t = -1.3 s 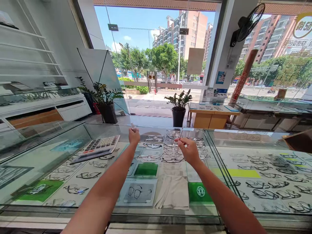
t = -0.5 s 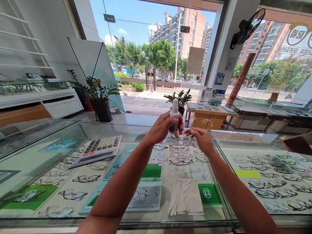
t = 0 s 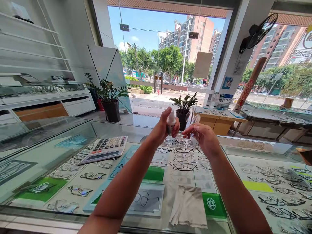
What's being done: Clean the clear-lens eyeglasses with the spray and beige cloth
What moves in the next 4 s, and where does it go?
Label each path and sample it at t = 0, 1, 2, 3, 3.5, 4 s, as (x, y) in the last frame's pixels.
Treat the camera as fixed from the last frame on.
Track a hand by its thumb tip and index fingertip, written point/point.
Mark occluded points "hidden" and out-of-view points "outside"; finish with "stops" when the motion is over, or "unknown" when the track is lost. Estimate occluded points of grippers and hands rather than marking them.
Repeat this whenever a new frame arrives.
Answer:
small spray bottle: (171, 122) hidden (147, 129) (166, 141) stops
clear-lens thin-frame eyeglasses: (191, 125) (192, 127) (196, 125) (211, 126) (215, 126) (216, 126)
beige cleaning cloth: (189, 206) (189, 206) (189, 206) (189, 206) (194, 203) (194, 203)
left hand: (172, 106)/(173, 130) (187, 124)/(171, 136) (152, 131)/(148, 129) outside/(204, 215) (189, 192)/(184, 179) (187, 192)/(182, 187)
right hand: (193, 128)/(185, 133) (194, 123)/(188, 126) (199, 121)/(193, 121) (215, 116)/(205, 116) (221, 115)/(209, 115) (225, 114)/(209, 115)

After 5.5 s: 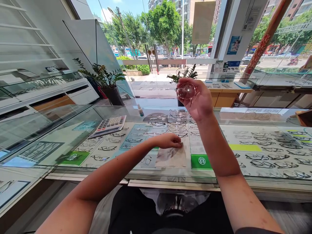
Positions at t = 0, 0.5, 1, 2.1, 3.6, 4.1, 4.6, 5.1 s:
clear-lens thin-frame eyeglasses: (186, 91) (185, 90) (187, 90) (181, 91) (181, 94) (174, 95) (177, 96) (179, 96)
beige cleaning cloth: (172, 156) (166, 121) (155, 102) (150, 97) (160, 104) (154, 106) (155, 107) (156, 109)
left hand: (182, 147)/(176, 147) (168, 110)/(165, 114) (156, 84)/(154, 89) (153, 87)/(147, 87) (165, 100)/(165, 95) (163, 100)/(168, 97) (165, 97)/(166, 99) (163, 100)/(165, 101)
right hand: (192, 73)/(178, 80) (190, 76)/(181, 81) (191, 75)/(184, 79) (184, 81)/(179, 83) (182, 82)/(177, 85) (174, 86)/(168, 91) (178, 84)/(172, 89) (178, 84)/(173, 90)

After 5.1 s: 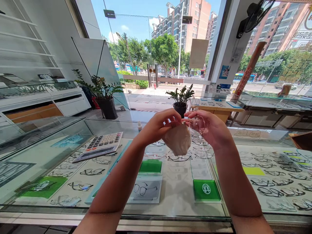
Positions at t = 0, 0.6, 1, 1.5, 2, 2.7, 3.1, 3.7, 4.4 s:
clear-lens thin-frame eyeglasses: (197, 122) (194, 122) (193, 122) (193, 121) (191, 121) (207, 187) (206, 188) (204, 188) (201, 186)
beige cleaning cloth: (178, 138) (179, 138) (179, 138) (177, 140) (177, 140) (170, 140) (174, 151) (169, 156) (168, 150)
left hand: (177, 124)/(179, 125) (181, 122)/(181, 122) (182, 123)/(183, 124) (181, 121)/(181, 121) (182, 119)/(181, 120) (178, 122)/(178, 124) (184, 128)/(182, 132) (180, 134)/(177, 135) (179, 128)/(176, 130)
right hand: (197, 110)/(191, 116) (193, 113)/(187, 118) (192, 114)/(185, 118) (190, 115)/(183, 119) (192, 115)/(185, 119) (204, 181)/(206, 191) unknown

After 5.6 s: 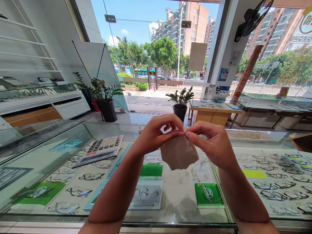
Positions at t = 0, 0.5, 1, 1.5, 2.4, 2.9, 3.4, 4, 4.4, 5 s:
beige cleaning cloth: (179, 151) (178, 153) (179, 153) (182, 150) (180, 151) (180, 150) (183, 147) (185, 148) (177, 140) (183, 131)
left hand: (186, 133)/(182, 134) (185, 132)/(181, 135) (188, 132)/(183, 133) (188, 133)/(184, 133) (178, 139)/(183, 138) (178, 140)/(182, 142) (171, 150)/(166, 153) (169, 157)/(164, 156) (167, 127)/(157, 132) (182, 133)/(176, 129)
right hand: (185, 134)/(184, 135) (183, 136)/(185, 136) (186, 132)/(186, 135) (185, 132)/(187, 131) (188, 130)/(189, 130) (190, 128)/(191, 129) (194, 123)/(194, 125) (196, 120)/(195, 127) (194, 116)/(194, 122) (197, 112)/(195, 117)

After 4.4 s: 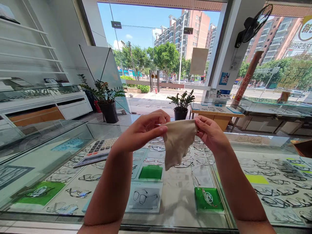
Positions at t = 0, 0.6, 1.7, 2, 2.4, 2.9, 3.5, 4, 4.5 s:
beige cleaning cloth: (178, 141) (184, 133) (191, 130) (189, 130) (181, 127) (184, 138) (189, 144) (182, 141) (174, 140)
left hand: (169, 129)/(159, 134) (183, 135)/(178, 131) (182, 117)/(181, 122) (179, 119)/(178, 120) (177, 115)/(176, 119) (188, 130)/(184, 133) (193, 134)/(187, 135) (184, 126)/(180, 130) (179, 124)/(172, 126)
right hand: (195, 119)/(195, 124) (198, 115)/(196, 119) (210, 114)/(209, 116) (206, 114)/(205, 117) (197, 116)/(198, 115) (197, 117)/(196, 122) (190, 126)/(192, 130) (200, 147)/(206, 153) (202, 188)/(206, 190)

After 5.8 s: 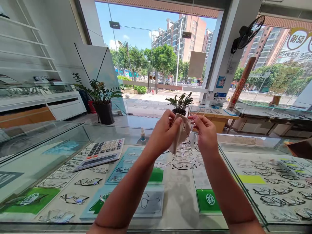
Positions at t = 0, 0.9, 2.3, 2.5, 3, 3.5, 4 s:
clear-lens thin-frame eyeglasses: (191, 124) (205, 123) (205, 126) (202, 126) (200, 123) (192, 129) (192, 131)
beige cleaning cloth: (179, 132) (191, 137) (189, 138) (187, 135) (184, 131) (178, 128) (182, 130)
left hand: (181, 119)/(176, 123) (195, 125)/(192, 128) (199, 130)/(198, 128) (198, 125)/(195, 121) (183, 113)/(185, 121) (177, 110)/(182, 117) (186, 121)/(184, 118)
right hand: (192, 115)/(189, 117) (197, 115)/(193, 117) (198, 114)/(194, 118) (195, 115)/(190, 118) (198, 113)/(195, 117) (184, 125)/(184, 129) (187, 123)/(185, 126)

